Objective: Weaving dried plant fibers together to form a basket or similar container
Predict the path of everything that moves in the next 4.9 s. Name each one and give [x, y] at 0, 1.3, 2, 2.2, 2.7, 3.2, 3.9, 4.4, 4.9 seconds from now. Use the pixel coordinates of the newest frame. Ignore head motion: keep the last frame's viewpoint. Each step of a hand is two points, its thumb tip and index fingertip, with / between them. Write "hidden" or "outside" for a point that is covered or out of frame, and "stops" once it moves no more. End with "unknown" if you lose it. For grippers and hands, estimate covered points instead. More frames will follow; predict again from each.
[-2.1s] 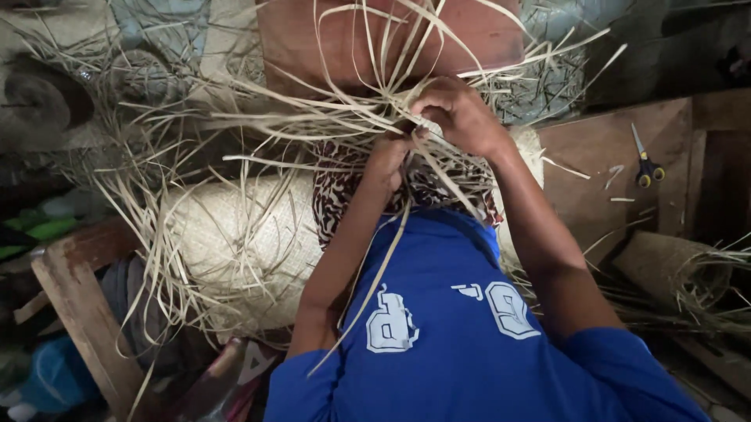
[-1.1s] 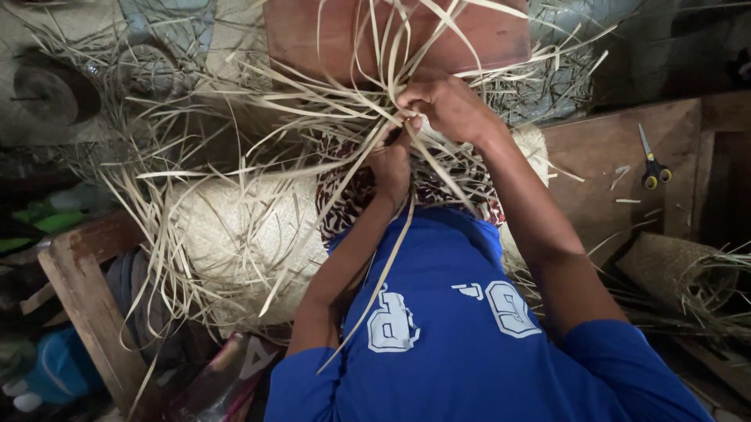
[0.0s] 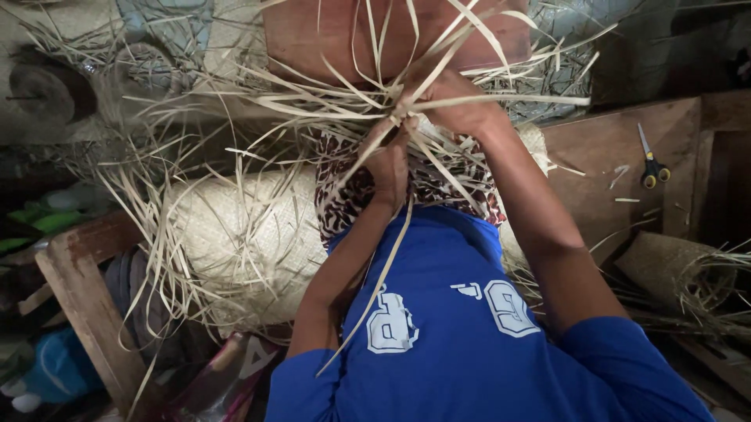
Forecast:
left hand: [415, 119]/[405, 114] [374, 82]/[392, 81] [370, 140]/[356, 148] [391, 210]/[391, 213] [395, 134]/[387, 151] [387, 146]/[393, 137] [389, 141]/[400, 140] [401, 133]/[407, 129] [402, 132]/[408, 139]
right hand: [409, 109]/[404, 122] [388, 143]/[383, 139] [426, 120]/[425, 104] [422, 121]/[415, 102] [413, 129]/[400, 118] [396, 129]/[393, 133] [411, 158]/[413, 154] [421, 148]/[442, 145] [430, 148]/[444, 147]

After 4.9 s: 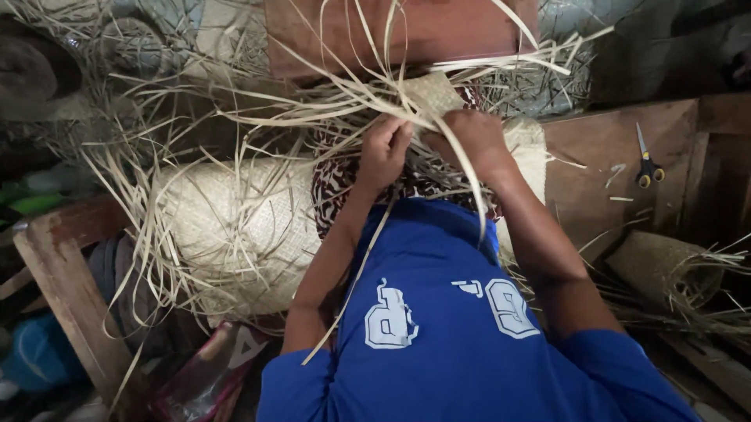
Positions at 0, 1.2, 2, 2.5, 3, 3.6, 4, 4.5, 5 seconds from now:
small half-woven straw basket with loose strands: [427, 98] [426, 88] [429, 92] [426, 96] [424, 101] [524, 10] [456, 34] [442, 34] [437, 23]
left hand: [408, 120]/[413, 127] [411, 122]/[418, 119] [424, 128]/[424, 112] [406, 119]/[397, 139] [407, 100]/[386, 127] [493, 9]/[507, 0] [437, 46]/[434, 56] [427, 74]/[416, 64] [424, 73]/[428, 68]
right hand: [434, 138]/[448, 137] [425, 124]/[425, 120] [411, 143]/[414, 133] [446, 126]/[437, 125] [715, 9]/[742, 4] [468, 73]/[547, 6] [477, 47]/[464, 33] [435, 44]/[432, 47] [426, 51]/[418, 49]

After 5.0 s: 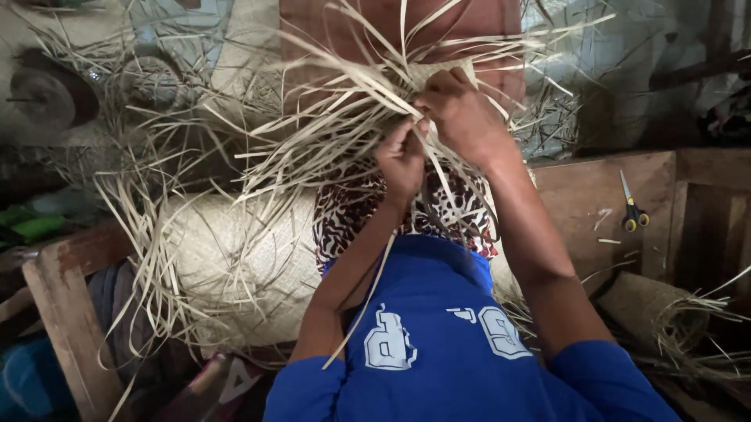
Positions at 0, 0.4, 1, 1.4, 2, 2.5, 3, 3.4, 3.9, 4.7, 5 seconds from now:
small half-woven straw basket with loose strands: [437, 87] [441, 93] [448, 103] [443, 98] [441, 98] [447, 96] [447, 92] [446, 103] [440, 90] [437, 112] [437, 108]
left hand: [424, 127]/[428, 123] [422, 112]/[418, 92] [420, 89]/[414, 99] [424, 126]/[417, 130] [406, 125]/[406, 132] [412, 125]/[420, 126] [418, 115]/[428, 121] [427, 128]/[429, 128] [418, 121]/[424, 123] [427, 132]/[426, 125] [418, 125]/[425, 118]
right hand: [426, 109]/[419, 107] [435, 102]/[434, 96] [362, 198]/[361, 191] [367, 198]/[363, 184] [476, 177]/[451, 138] [426, 142]/[423, 141] [445, 121]/[429, 131] [435, 101]/[419, 106] [437, 139]/[435, 140] [413, 62]/[400, 48] [426, 95]/[413, 95]

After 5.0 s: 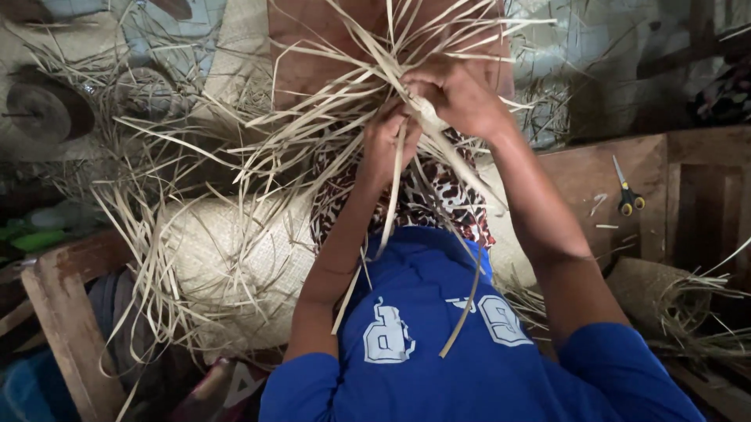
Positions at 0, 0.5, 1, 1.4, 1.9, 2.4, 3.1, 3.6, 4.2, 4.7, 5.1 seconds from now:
small half-woven straw basket with loose strands: [427, 98] [430, 95] [432, 85] [432, 79] [434, 87] [437, 94] [434, 87] [437, 88] [438, 97] [437, 90] [431, 87]
left hand: [409, 118]/[416, 110] [423, 118]/[420, 119] [417, 114]/[417, 118] [420, 109]/[419, 111] [412, 120]/[415, 116] [412, 127]/[414, 122] [409, 132]/[415, 122] [412, 124]/[423, 124] [418, 124]/[426, 107] [415, 121]/[418, 121] [406, 107]/[413, 113]
right hand: [415, 86]/[403, 86] [408, 97]/[401, 104] [410, 117]/[396, 102] [439, 90]/[432, 98] [408, 146]/[409, 143] [385, 214]/[383, 212] [413, 123]/[404, 104] [427, 138]/[421, 125] [419, 87]/[412, 88] [409, 109]/[424, 113] [443, 126]/[422, 123]

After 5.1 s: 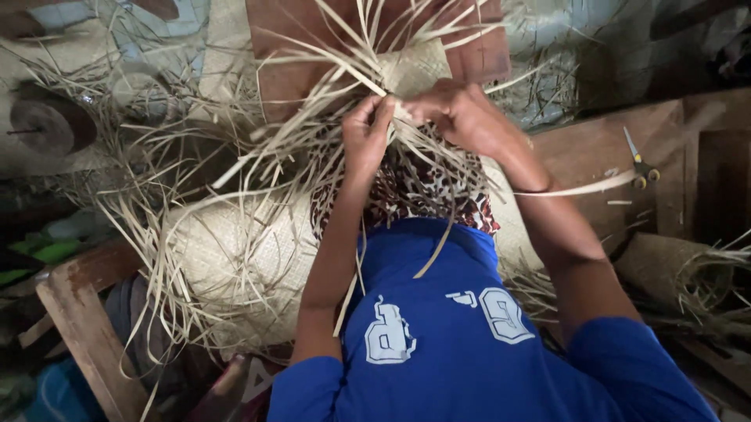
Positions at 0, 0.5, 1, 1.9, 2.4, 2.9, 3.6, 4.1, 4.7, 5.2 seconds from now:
small half-woven straw basket with loose strands: [413, 75] [406, 66] [396, 68] [403, 68] [401, 74] [397, 74] [390, 78] [394, 76] [386, 86] [385, 83]
left hand: [389, 98]/[399, 103] [402, 106]/[397, 103] [396, 104]/[390, 101] [390, 101]/[392, 92] [392, 113]/[397, 102] [389, 109]/[389, 100] [400, 111]/[400, 110] [384, 106]/[385, 97] [385, 108]/[380, 97] [370, 106]/[372, 99]
right hand: [428, 116]/[405, 115] [406, 89]/[378, 86] [394, 90]/[372, 97] [404, 93]/[389, 94] [389, 100]/[385, 99] [385, 101]/[384, 92] [365, 94]/[362, 92] [390, 83]/[398, 82] [375, 100]/[370, 104] [387, 96]/[387, 97]

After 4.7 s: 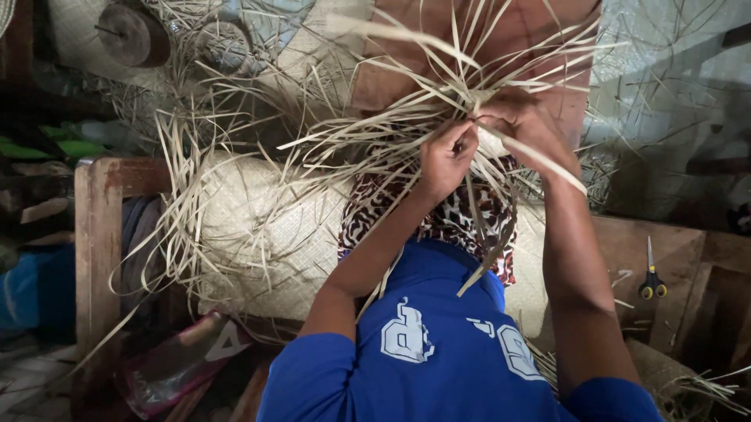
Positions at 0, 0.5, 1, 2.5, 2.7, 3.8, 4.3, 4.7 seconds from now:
small half-woven straw basket with loose strands: [490, 113] [491, 110] [499, 111] [506, 107] [511, 107] [508, 107] [565, 106] [540, 116]
left hand: [476, 132]/[476, 121] [467, 125]/[472, 119] [473, 123]/[474, 125] [485, 132]/[489, 125] [480, 124]/[480, 131] [477, 127]/[482, 127] [542, 116]/[548, 113] [514, 116]/[514, 118]
right hand: [482, 120]/[474, 122] [489, 121]/[488, 122] [474, 152]/[477, 157] [498, 102]/[495, 107] [482, 149]/[468, 158] [510, 137]/[503, 135] [546, 142]/[540, 137] [516, 133]/[516, 124]

